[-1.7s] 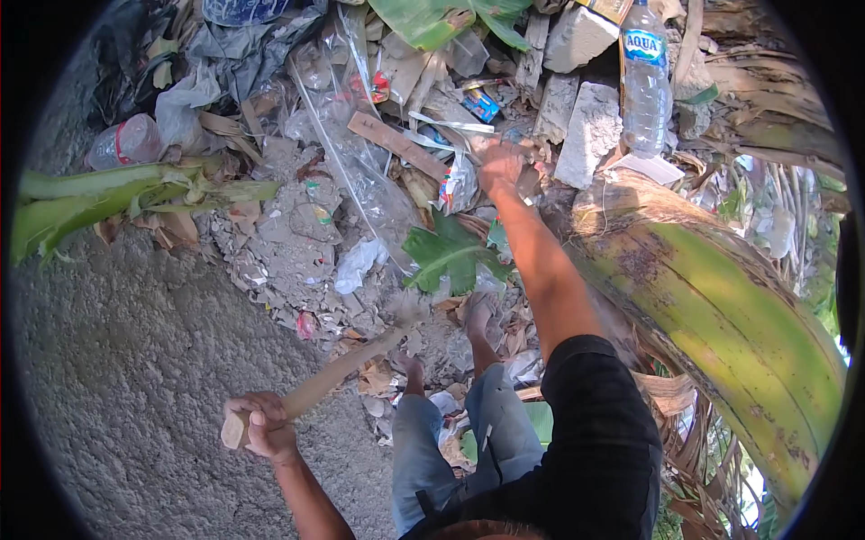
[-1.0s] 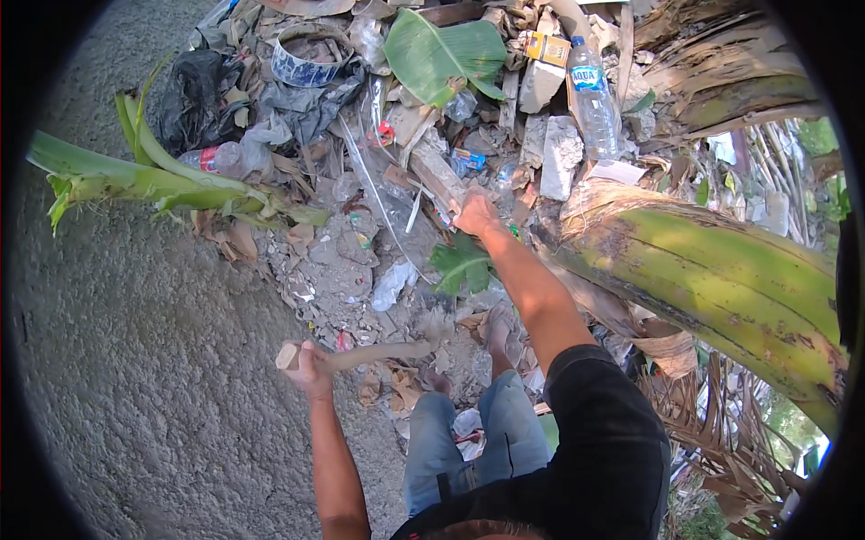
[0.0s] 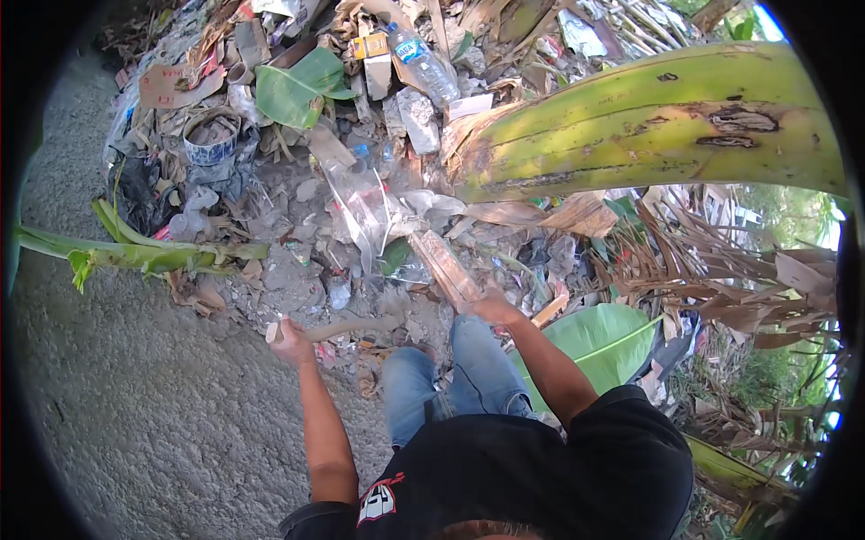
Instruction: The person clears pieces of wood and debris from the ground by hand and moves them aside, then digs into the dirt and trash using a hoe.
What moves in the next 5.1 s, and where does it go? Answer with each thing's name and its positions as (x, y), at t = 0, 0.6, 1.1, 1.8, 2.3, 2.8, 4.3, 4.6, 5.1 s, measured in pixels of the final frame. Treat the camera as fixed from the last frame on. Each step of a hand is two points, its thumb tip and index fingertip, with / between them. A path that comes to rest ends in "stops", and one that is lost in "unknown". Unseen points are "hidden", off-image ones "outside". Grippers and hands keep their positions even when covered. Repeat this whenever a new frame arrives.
wooden-handled hoe: (338, 328) (351, 328) (371, 327) (379, 322) (350, 332) (325, 336) (322, 337) (324, 339) (341, 336)
brown wooden plank: (443, 267) (492, 335) (668, 413) hidden hidden hidden hidden hidden hidden
flat rectangular board: (330, 148) (330, 148) (330, 148) (330, 148) (330, 148) (330, 148) (390, 227) hidden hidden
left hand: (285, 316)/(294, 327) (274, 300)/(282, 305) (312, 280)/(313, 284) (344, 302)/(350, 315) (302, 329)/(309, 338) (281, 343)/(286, 350) (276, 357)/(281, 361) (275, 353)/(277, 357) (298, 339)/(302, 347)
right hand: (464, 310)/(470, 302) (488, 383)/(487, 384) (629, 428)/(623, 430) (594, 340)/(589, 342) (452, 231)/(461, 220) (387, 203)/(397, 188) (412, 252)/(414, 250) (641, 328)/(649, 330) (433, 341)/(433, 328)

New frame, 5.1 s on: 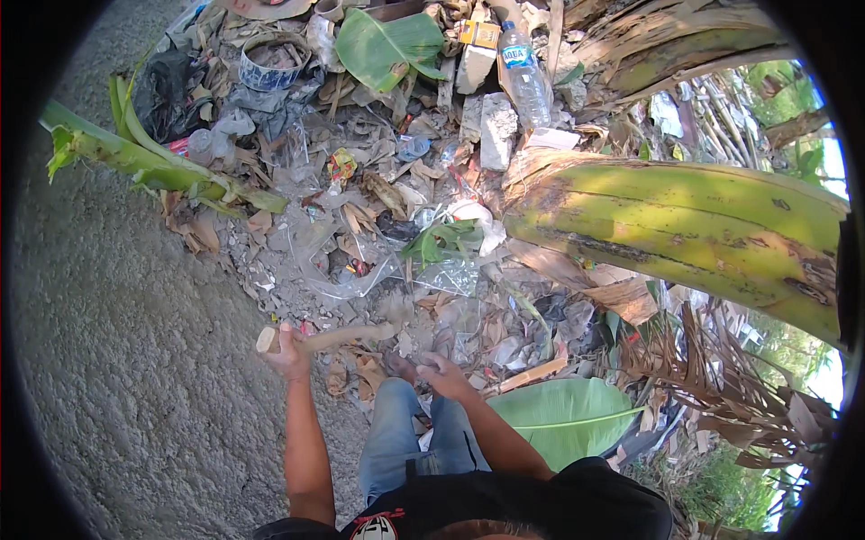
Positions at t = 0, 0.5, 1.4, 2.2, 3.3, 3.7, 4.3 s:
wooden-handled hoe: (335, 336) (343, 336) (352, 324) (352, 323) (353, 322) (352, 318) (350, 308)
small yellow carton: (480, 35) (480, 35) (480, 35) (480, 35) (480, 35) (480, 35) (475, 58)
left hand: (285, 323)/(287, 331) (303, 316)/(307, 330) (285, 332)/(286, 339) (293, 328)/(293, 334) (312, 321)/(313, 330) (310, 329)/(303, 333) (302, 310)/(300, 319)
right hand: (429, 370)/(433, 355) (519, 331)/(531, 319) (503, 144)/(517, 140) (480, 161)/(518, 152) (473, 126)/(491, 123) (454, 73)/(497, 81) (461, 95)/(492, 101)

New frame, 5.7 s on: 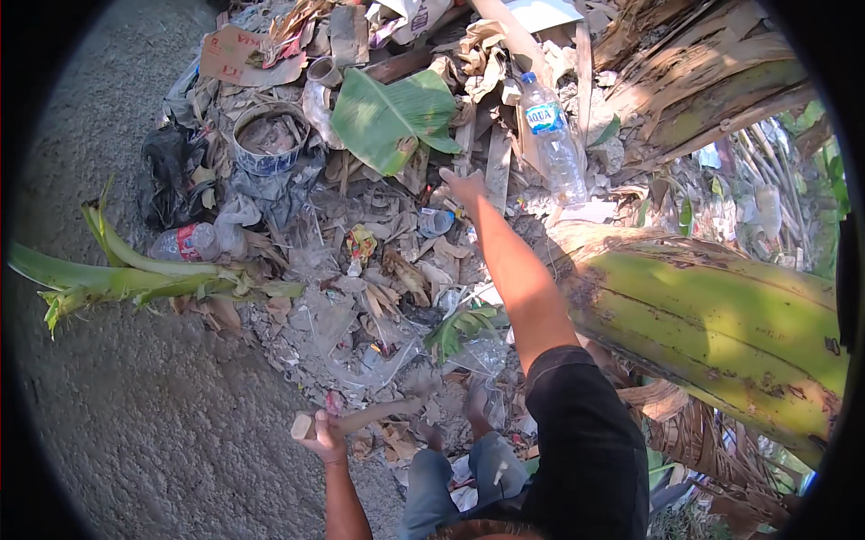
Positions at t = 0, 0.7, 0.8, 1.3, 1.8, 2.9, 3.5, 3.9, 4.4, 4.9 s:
wooden-handled hoe: (362, 417) (358, 413) (357, 412) (361, 401) (364, 405) (390, 405) (404, 427) (385, 431) (368, 418) (359, 414)
long narrow wooden slat: (464, 148) (479, 164) (480, 168) (483, 190) (512, 317) outside hidden hidden hidden hidden
left hand: (320, 411)/(323, 421) (304, 398)/(312, 407) (306, 392)/(312, 402) (317, 368)/(315, 377) (314, 354)/(316, 367) (357, 351)/(350, 363) (377, 378)/(377, 391) (357, 405)/(354, 413) (332, 414)/(324, 418) (312, 414)/(304, 415)
right hand: (443, 172)/(481, 173) (477, 198)/(480, 199) (481, 215)/(487, 218) (479, 254)/(489, 251) (524, 436)/(539, 421) outside (724, 538)/outside (498, 393)/(509, 380) (488, 209)/(518, 201) (485, 195)/(510, 195)

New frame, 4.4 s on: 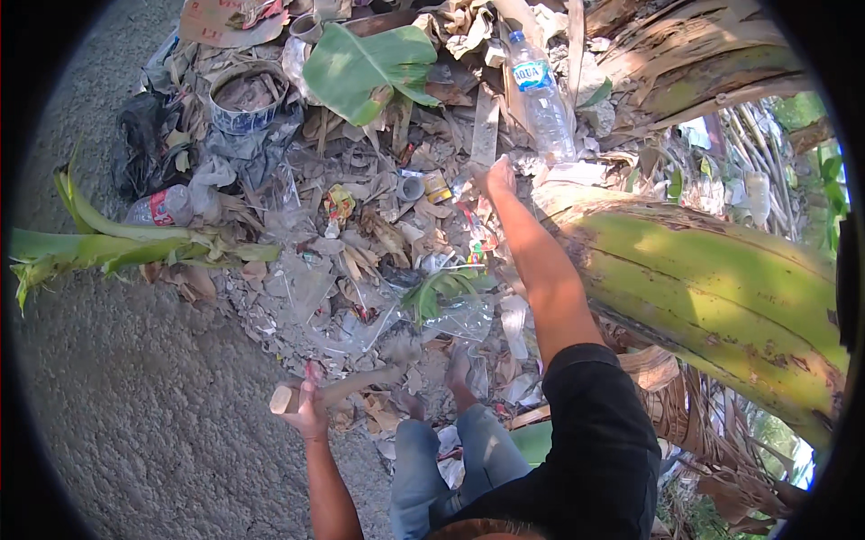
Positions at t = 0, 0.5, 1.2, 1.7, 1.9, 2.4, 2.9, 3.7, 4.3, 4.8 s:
wooden-handled hoe: (346, 386) (337, 382) (340, 381) (327, 371) (323, 375) (325, 372) (339, 375) (340, 370) (342, 375) (339, 379)
left hand: (308, 382)/(301, 387) (287, 383)/(280, 385) (291, 368)/(285, 372) (274, 362)/(268, 365) (275, 361)/(270, 367) (276, 358)/(268, 362) (290, 355)/(291, 367) (293, 348)/(292, 359) (293, 355)/(290, 365) (287, 356)/(286, 365)
right hand: (472, 167)/(503, 161) (469, 153)/(495, 155) (477, 151)/(502, 155) (441, 159)/(459, 162) (460, 152)/(475, 156) (452, 142)/(448, 143) (473, 146)/(468, 147) (474, 144)/(464, 147) (477, 153)/(467, 157) (473, 170)/(464, 172)

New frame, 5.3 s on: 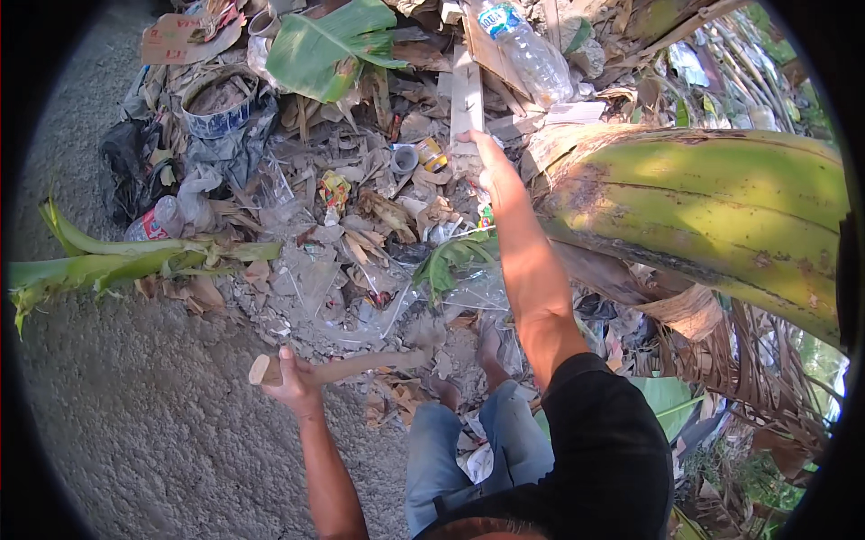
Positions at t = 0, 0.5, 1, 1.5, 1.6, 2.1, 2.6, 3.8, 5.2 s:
wooden-handled hoe: (343, 367) (346, 364) (350, 356) (351, 348) (351, 346) (347, 348) (347, 352) (381, 374) (411, 379)
pale plank with nails: (466, 100) (467, 129) (477, 224) (474, 279) (470, 283) (463, 289) (455, 288) (543, 376) (663, 513)
left hand: (282, 347)/(288, 357) (291, 335)/(297, 347) (286, 312)/(291, 327) (279, 292)/(285, 307) (282, 286)/(284, 293) (284, 288)/(296, 311) (271, 292)/(279, 305) (317, 321)/(320, 342) (373, 336)/(340, 330)
right hand: (465, 135)/(455, 141) (458, 175)/(451, 179) (467, 306)/(458, 309) (466, 366)/(456, 368) (460, 359)/(451, 361) (441, 352)/(433, 352) (425, 345)/(420, 344) (534, 455)/(527, 441) outside

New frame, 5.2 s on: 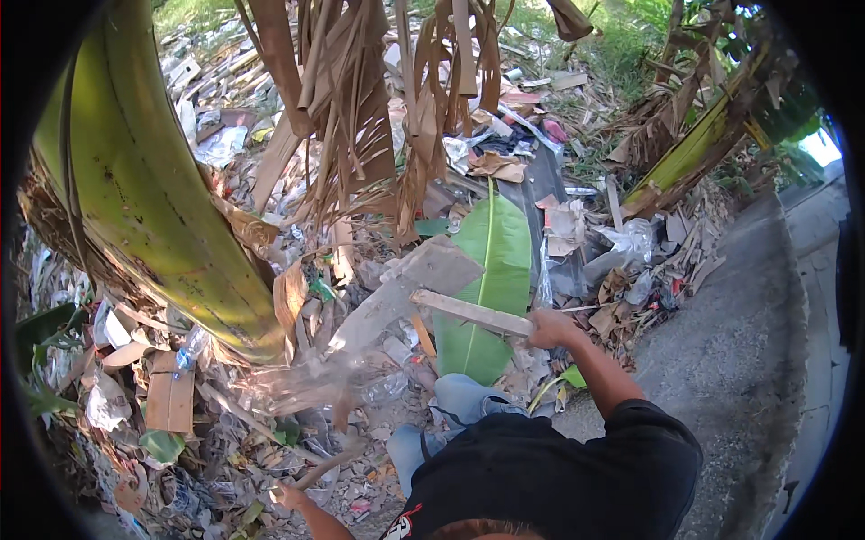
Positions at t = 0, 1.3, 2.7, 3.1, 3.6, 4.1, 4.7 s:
wooden-handled hoe: (319, 470) (325, 488) (324, 513) (325, 500) (322, 488) (339, 488) (358, 515)
round wooden pole: (241, 413) (241, 413) (256, 429) (365, 344) hidden hidden hidden
left hand: (272, 478)/(278, 491) (308, 499)/(315, 501) outside (309, 532)/(316, 533) (303, 508)/(309, 509) (326, 511)/(329, 513) outside
right hand: (531, 344)/(527, 329) (391, 379)/(393, 379) (323, 429)/(330, 415) (482, 312)/(483, 293) (449, 284)/(452, 268) (460, 295)/(463, 291) (439, 316)/(442, 314)

